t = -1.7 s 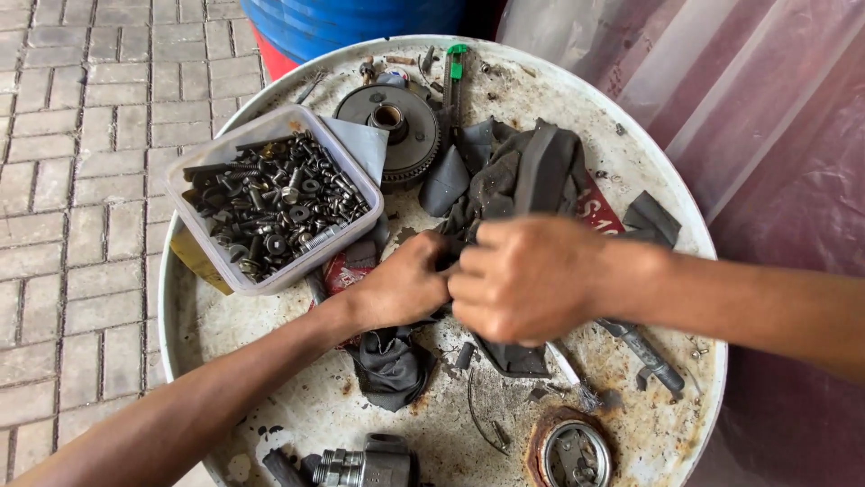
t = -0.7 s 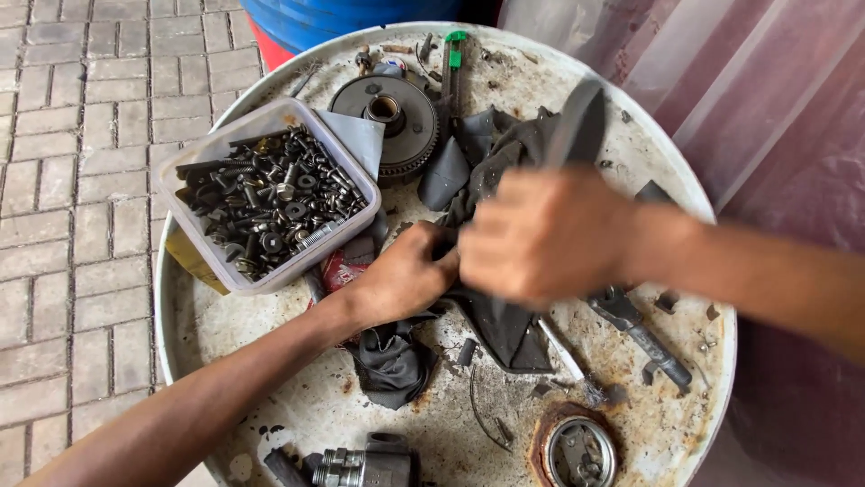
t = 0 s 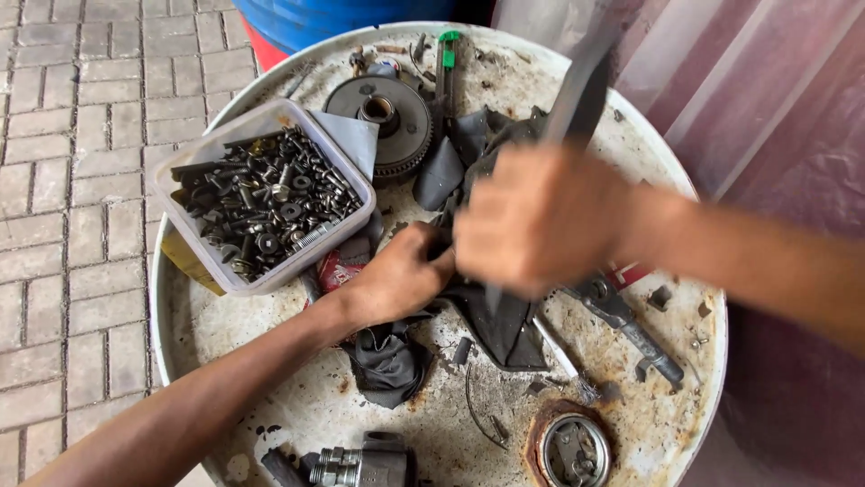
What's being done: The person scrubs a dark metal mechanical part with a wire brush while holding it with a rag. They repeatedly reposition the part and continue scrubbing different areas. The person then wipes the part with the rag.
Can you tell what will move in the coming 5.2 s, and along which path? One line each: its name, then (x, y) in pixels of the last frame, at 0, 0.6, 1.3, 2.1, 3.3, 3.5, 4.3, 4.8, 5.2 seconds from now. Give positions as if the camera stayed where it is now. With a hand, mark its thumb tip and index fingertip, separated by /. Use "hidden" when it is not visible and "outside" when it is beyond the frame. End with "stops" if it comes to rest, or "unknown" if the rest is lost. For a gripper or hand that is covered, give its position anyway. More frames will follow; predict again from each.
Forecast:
wire brush with dark handle: (554, 152) (630, 148) (619, 307) (603, 334) (582, 354) (582, 354) (574, 362) (545, 344) (545, 344)
curved metal bar with holes: (450, 243) (517, 226) (519, 215) (536, 262) (516, 252) (507, 247) (500, 203) stops
dark grey rag: (489, 291) (489, 291) (489, 291) (489, 291) (489, 291) (489, 291) (489, 291) (489, 291) (533, 152)
left hand: (469, 253)/(473, 277) (470, 231)/(453, 271) (465, 228)/(434, 267) (490, 287)/(472, 271) (438, 277)/(454, 241) (438, 269)/(437, 240) (447, 231)/(438, 270) (449, 236)/(427, 273) (449, 235)/(440, 274)
right hand: (474, 231)/(513, 252) (674, 62)/(639, 100) (538, 323)/(493, 255) (534, 408)/(542, 377) (532, 427)/(533, 394) (532, 426)/(533, 392) (519, 406)/(544, 368) (563, 144)/(552, 132) (578, 114)/(589, 115)

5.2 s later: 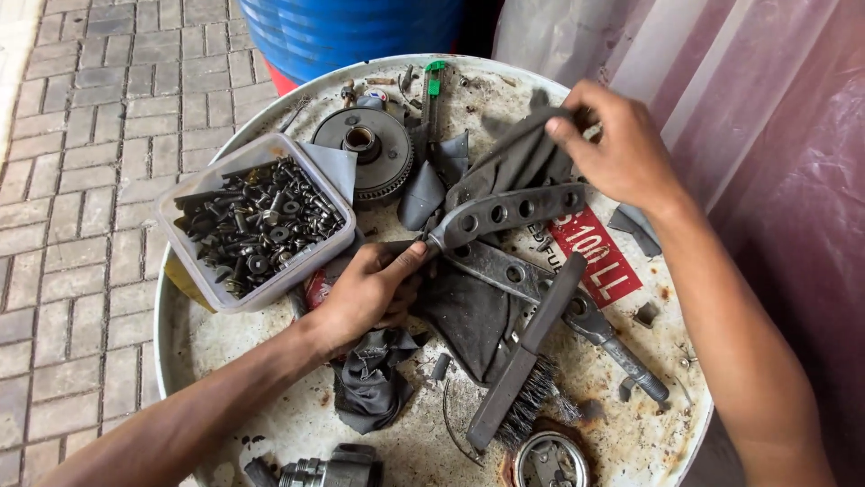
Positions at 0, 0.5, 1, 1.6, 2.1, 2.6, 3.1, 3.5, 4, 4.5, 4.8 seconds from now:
curved metal bar with holes: (473, 221) (484, 222) (447, 237) (451, 240) (457, 241) (459, 237) (470, 227) (473, 230) (472, 230) (480, 226) (462, 244)
dark grey rag: (511, 165) (595, 133) (504, 185) (503, 179) (506, 177) (501, 176) (513, 175) (517, 182) (518, 189) (548, 139) (538, 165)
metal bar with holes: (561, 298) (584, 286) (588, 294) stops
left hand: (424, 247)/(417, 284) (423, 251)/(401, 292) (419, 240)/(411, 281) (428, 251)/(420, 304) (435, 256)/(426, 293) (442, 266)/(434, 298) (428, 258)/(423, 300) (435, 265)/(431, 299) (433, 265)/(435, 294) (432, 266)/(410, 302) (407, 293)/(374, 317)
right hand: (551, 128)/(562, 128) (684, 38)/(686, 33) (468, 249)/(463, 237) (472, 240)/(463, 229) (477, 250)/(462, 237) (497, 245)/(478, 231) (509, 229)/(485, 215) (491, 209)/(472, 197) (496, 218)/(476, 207) (564, 104)/(568, 92) (531, 145)/(530, 126)

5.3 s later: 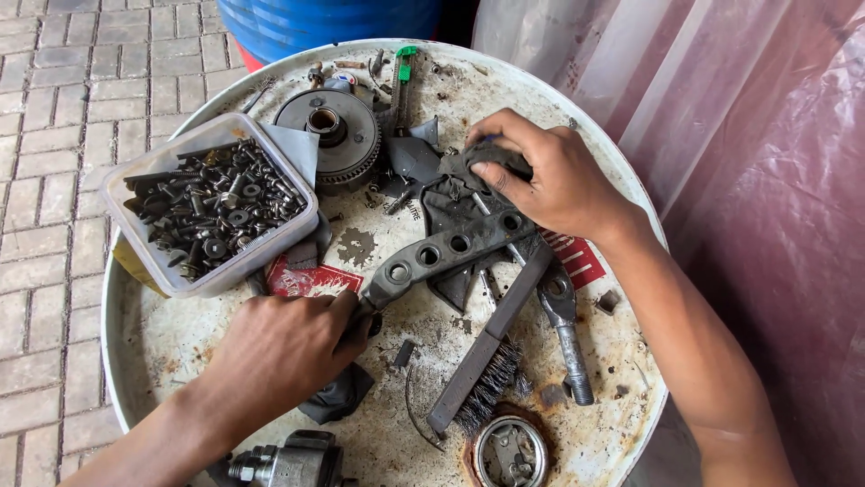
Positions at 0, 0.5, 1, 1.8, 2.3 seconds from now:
curved metal bar with holes: (423, 258) (446, 249) (428, 257) stops
dark grey rag: (484, 173) (481, 187) (493, 189) (509, 201) (493, 178)
left hand: (362, 332)/(324, 333) (455, 280)/(391, 272) (429, 295)/(415, 257) (429, 296)/(409, 259) (426, 290)/(418, 251)
right hand: (475, 169)/(471, 141) (491, 180)/(492, 174) (491, 268)/(456, 234) (498, 302)/(466, 238) (445, 233)/(439, 183)

